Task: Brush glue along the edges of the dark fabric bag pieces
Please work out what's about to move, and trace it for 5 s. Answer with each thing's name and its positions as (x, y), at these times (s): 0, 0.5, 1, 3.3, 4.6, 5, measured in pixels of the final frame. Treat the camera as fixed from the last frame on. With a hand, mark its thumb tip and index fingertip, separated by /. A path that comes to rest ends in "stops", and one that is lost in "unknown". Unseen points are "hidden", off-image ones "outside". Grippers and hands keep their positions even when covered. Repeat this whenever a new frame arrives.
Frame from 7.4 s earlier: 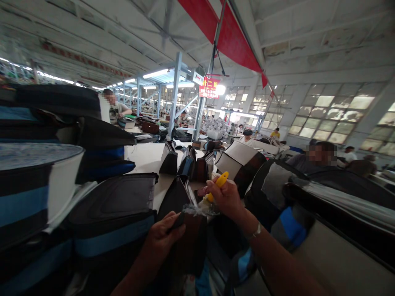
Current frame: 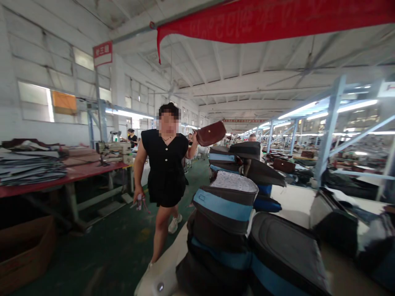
dark brown fabric bag piece: hidden hidden outside (362, 203) (328, 198) (328, 198)
dark bag piece with blue stripe: (285, 251) (285, 251) (285, 251) (285, 251) (367, 250) outside

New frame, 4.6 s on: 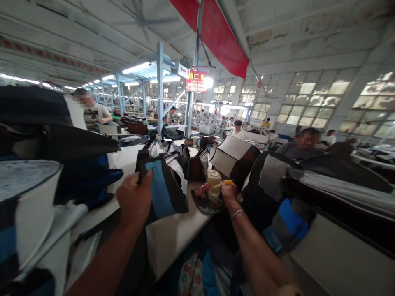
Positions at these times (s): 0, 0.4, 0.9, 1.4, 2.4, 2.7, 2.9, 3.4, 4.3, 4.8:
yellow-handled glue brush: (223, 184) (217, 188) (217, 188) (214, 186) (201, 178) (201, 179) (201, 184) (192, 179) (230, 181) (196, 198)
dark bag piece with blue stripe: (162, 186) (178, 213) (181, 219) (185, 214) (189, 215) (188, 215) (188, 216) (187, 213) (190, 210) (174, 210)
left hand: (150, 172)/(149, 180) (172, 211)/(170, 214) (174, 224)/(176, 223) (180, 212)/(183, 206) (186, 213)/(189, 208) (184, 212)/(187, 208) (183, 211)/(186, 207) (190, 220)/(197, 210) (181, 206)/(183, 200) (178, 216)/(168, 207)
right hand: (222, 177)/(223, 181) (213, 185)/(215, 187) (213, 188)/(215, 189) unknown

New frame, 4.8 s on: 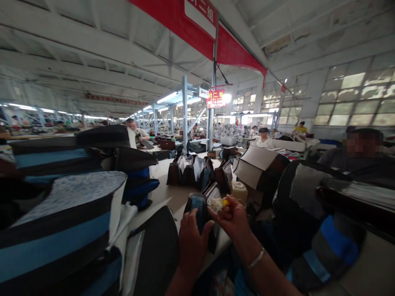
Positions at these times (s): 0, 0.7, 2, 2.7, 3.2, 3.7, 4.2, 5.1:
yellow-handled glue brush: (221, 203) (236, 186) hidden (234, 211) (232, 204) (217, 201) (232, 200) (221, 207)
dark bag piece with blue stripe: (202, 215) (212, 218) (220, 213) (210, 221) (210, 230) (209, 240) stops
left hand: (206, 218)/(197, 209) (205, 208)/(205, 199) (199, 179)/(200, 176) (204, 244)/(204, 229) (214, 235)/(216, 234) (211, 236)/(214, 235) (210, 238)/(213, 233) (214, 245)/(219, 244)
right hand: (226, 196)/(229, 205) (238, 176)/(240, 184) unknown

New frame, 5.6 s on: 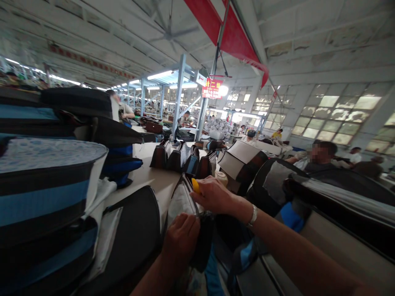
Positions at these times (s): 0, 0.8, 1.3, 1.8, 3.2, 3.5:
yellow-handled glue brush: (197, 188) (199, 198) (210, 172) (201, 170) (212, 188) (225, 182)
dark bag piece with blue stripe: (190, 215) (189, 213) (199, 214) (198, 215) (196, 219) (199, 212)
left hand: (198, 225)/(201, 225) (188, 212)/(176, 202) (187, 203)/(186, 195) (188, 203)/(186, 193) (188, 206)/(186, 196) (183, 205)/(178, 199)
right hand: (194, 188)/(202, 193) (205, 183)/(208, 194) (208, 163)/(212, 170) (200, 163)/(202, 170) (206, 193)/(203, 195) (220, 184)/(218, 184)

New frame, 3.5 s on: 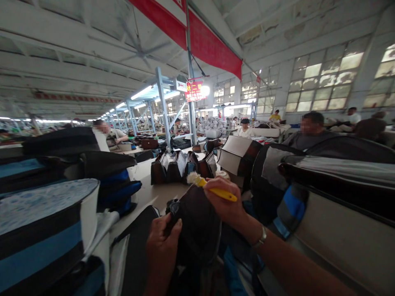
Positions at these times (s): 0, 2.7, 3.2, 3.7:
yellow-handled glue brush: (211, 188) hidden hidden (260, 224)
dark bag piece with blue stripe: (196, 224) (204, 161) stops
blue-striped bag piece with floral lining: (46, 226) (46, 226) (6, 261) (116, 206)
left hand: (180, 221)/(176, 215) outside outside (89, 195)/(82, 194)

